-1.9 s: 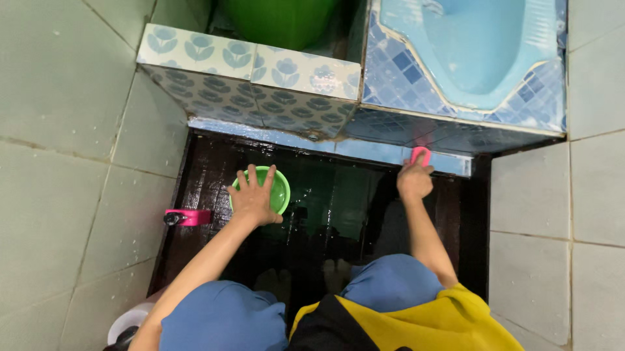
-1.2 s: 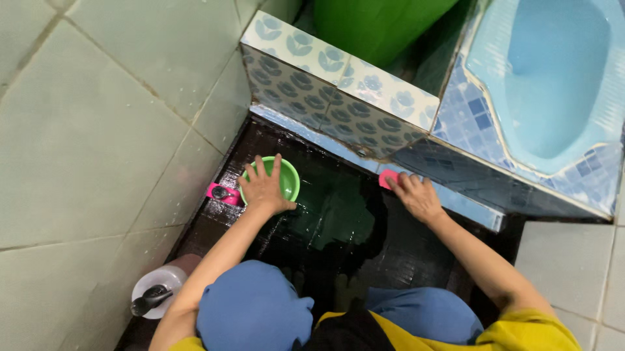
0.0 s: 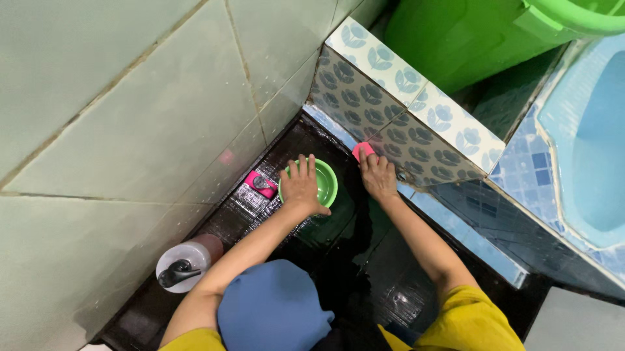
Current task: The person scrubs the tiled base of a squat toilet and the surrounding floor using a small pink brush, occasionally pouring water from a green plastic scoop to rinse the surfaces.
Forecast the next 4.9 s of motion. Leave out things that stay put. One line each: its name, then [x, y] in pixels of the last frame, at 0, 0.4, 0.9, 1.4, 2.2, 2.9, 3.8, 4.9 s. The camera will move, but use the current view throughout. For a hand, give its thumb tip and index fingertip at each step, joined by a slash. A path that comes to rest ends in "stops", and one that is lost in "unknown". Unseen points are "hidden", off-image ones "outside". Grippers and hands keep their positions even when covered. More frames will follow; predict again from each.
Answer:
small pink scrub brush: [364, 153] [327, 116] [314, 108] [354, 132] [336, 63] [418, 65] [428, 95] [418, 107]
left hand: [327, 217]/[309, 153] [332, 216]/[308, 156] [327, 217]/[306, 156] [331, 217]/[308, 155] [332, 220]/[309, 157] [332, 226]/[312, 162] [367, 102]/[374, 63] [344, 82]/[360, 71]
right hand: [362, 166]/[363, 148] [331, 127]/[325, 110] [321, 122]/[313, 101] [358, 149]/[345, 130] [344, 82]/[336, 51] [405, 74]/[430, 60] [417, 112]/[430, 84] [408, 129]/[418, 99]

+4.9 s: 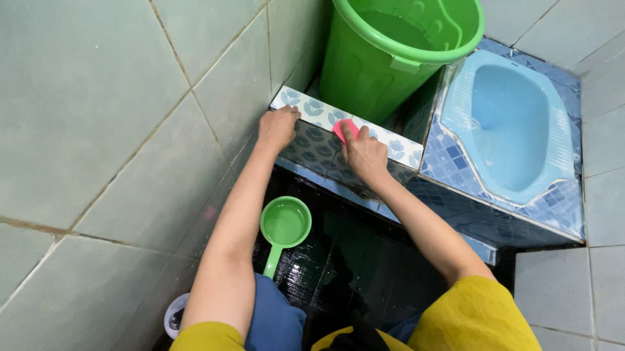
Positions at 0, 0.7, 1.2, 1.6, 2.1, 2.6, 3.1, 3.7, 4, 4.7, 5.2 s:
small pink scrub brush: [347, 131] [348, 130] [364, 134] [377, 126] [424, 156] [445, 127] [467, 154] [473, 174] [452, 151] [538, 192] [560, 170]
left hand: [287, 125]/[297, 115] [287, 123]/[298, 112] [285, 122]/[296, 112] [294, 118]/[299, 116] [330, 142]/[341, 133] [400, 155]/[396, 136] [399, 154]/[395, 140] [398, 153]/[393, 141] [398, 154]/[394, 140] [405, 143]/[386, 144] [482, 148]/[460, 118]
right hand: [345, 148]/[344, 125] [347, 147]/[346, 122] [363, 148]/[364, 126] [372, 138]/[379, 117] [414, 167]/[426, 148] [435, 133]/[447, 118] [457, 162]/[468, 146] [463, 185]/[473, 167] [444, 163]/[460, 144] [525, 197]/[545, 184] [544, 167]/[565, 163]

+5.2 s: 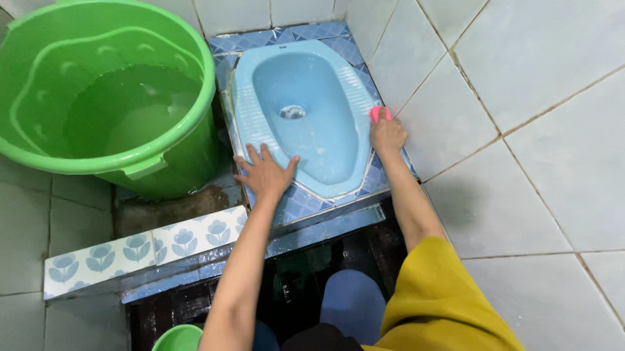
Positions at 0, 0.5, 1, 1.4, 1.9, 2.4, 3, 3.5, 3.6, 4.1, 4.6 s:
small pink scrub brush: [381, 117] [367, 115] [370, 86] [361, 79] [347, 55] [383, 158] [411, 160] [326, 211] [333, 204] [311, 220] [312, 198]
left hand: [296, 161]/[259, 143] [283, 140]/[254, 116] [280, 141]/[253, 116] [280, 138]/[253, 115] [279, 140]/[253, 116] [279, 140]/[252, 117] [279, 139]/[253, 122] [257, 185]/[246, 168] [251, 200]/[240, 182] [232, 237]/[215, 218] [227, 234]/[212, 224]
right hand: [368, 122]/[381, 107] [364, 123]/[370, 104] [359, 94]/[369, 78] [351, 89]/[359, 70] [343, 71]/[350, 51] [369, 165]/[386, 145] [400, 168]/[415, 151] [323, 223]/[333, 198] [325, 219]/[333, 195] [303, 233]/[310, 208] [315, 209]/[308, 191]

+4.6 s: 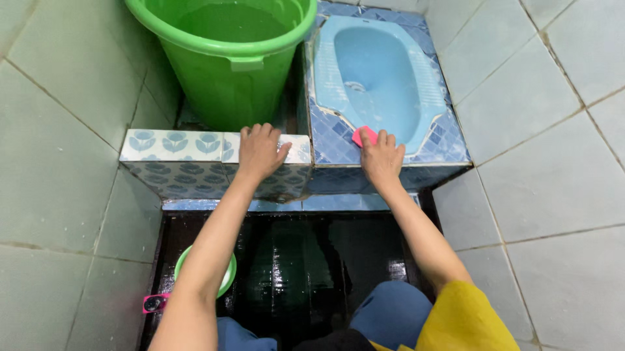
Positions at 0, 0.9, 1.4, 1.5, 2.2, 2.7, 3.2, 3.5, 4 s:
small pink scrub brush: [365, 137] [320, 113] [322, 140] [317, 117] [333, 108] [327, 137] [365, 150] [350, 161] [331, 167]
right hand: [365, 149]/[363, 130] [320, 125]/[319, 103] [321, 156]/[321, 132] [316, 130]/[318, 107] [328, 119]/[330, 97] [323, 150]/[325, 126] [359, 162]/[367, 138] [337, 170]/[356, 153] [321, 180]/[330, 160]

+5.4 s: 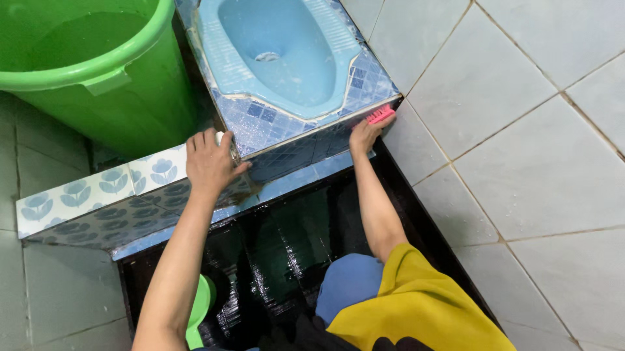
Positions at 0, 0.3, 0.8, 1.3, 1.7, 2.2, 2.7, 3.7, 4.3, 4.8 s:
small pink scrub brush: [380, 116] [343, 133] [344, 130] [325, 153] [324, 140] [311, 139] [305, 149] [320, 151] [315, 145] [269, 171]
left hand: [247, 167]/[228, 135] [247, 166]/[227, 134] [247, 165]/[227, 133] [250, 164]/[229, 132] [251, 167]/[229, 135] [251, 167]/[230, 136] [250, 167]/[231, 135] [250, 167]/[232, 136] [238, 175]/[218, 128] [235, 178]/[213, 130]
right hand: [361, 122]/[391, 116] [331, 142]/[358, 127] [329, 138]/[358, 126] [320, 150]/[346, 147] [317, 141]/[344, 136] [303, 145]/[331, 135] [297, 149]/[320, 148] [313, 150]/[339, 148] [299, 152]/[332, 143] [275, 182]/[260, 172]

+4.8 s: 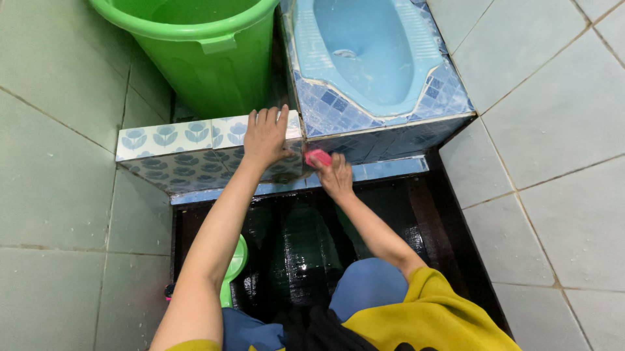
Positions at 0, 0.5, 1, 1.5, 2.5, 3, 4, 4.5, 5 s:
small pink scrub brush: [318, 158] [315, 161] [374, 141] [410, 134] [451, 121] [430, 131] [246, 215] [237, 228] [229, 242]
left hand: [290, 155]/[284, 106] [290, 154]/[284, 106] [290, 155]/[284, 106] [294, 153]/[287, 106] [318, 148]/[308, 108] [316, 147]/[309, 108] [208, 231]/[188, 215] [190, 270]/[189, 263] [182, 252]/[172, 240]
right hand: [321, 170]/[311, 156] [322, 169]/[305, 161] [359, 144]/[389, 134] [390, 147]/[416, 124] [426, 131]/[464, 122] [424, 131]/[457, 132] [262, 219]/[240, 209] [215, 252]/[218, 242] [196, 285]/[186, 264]

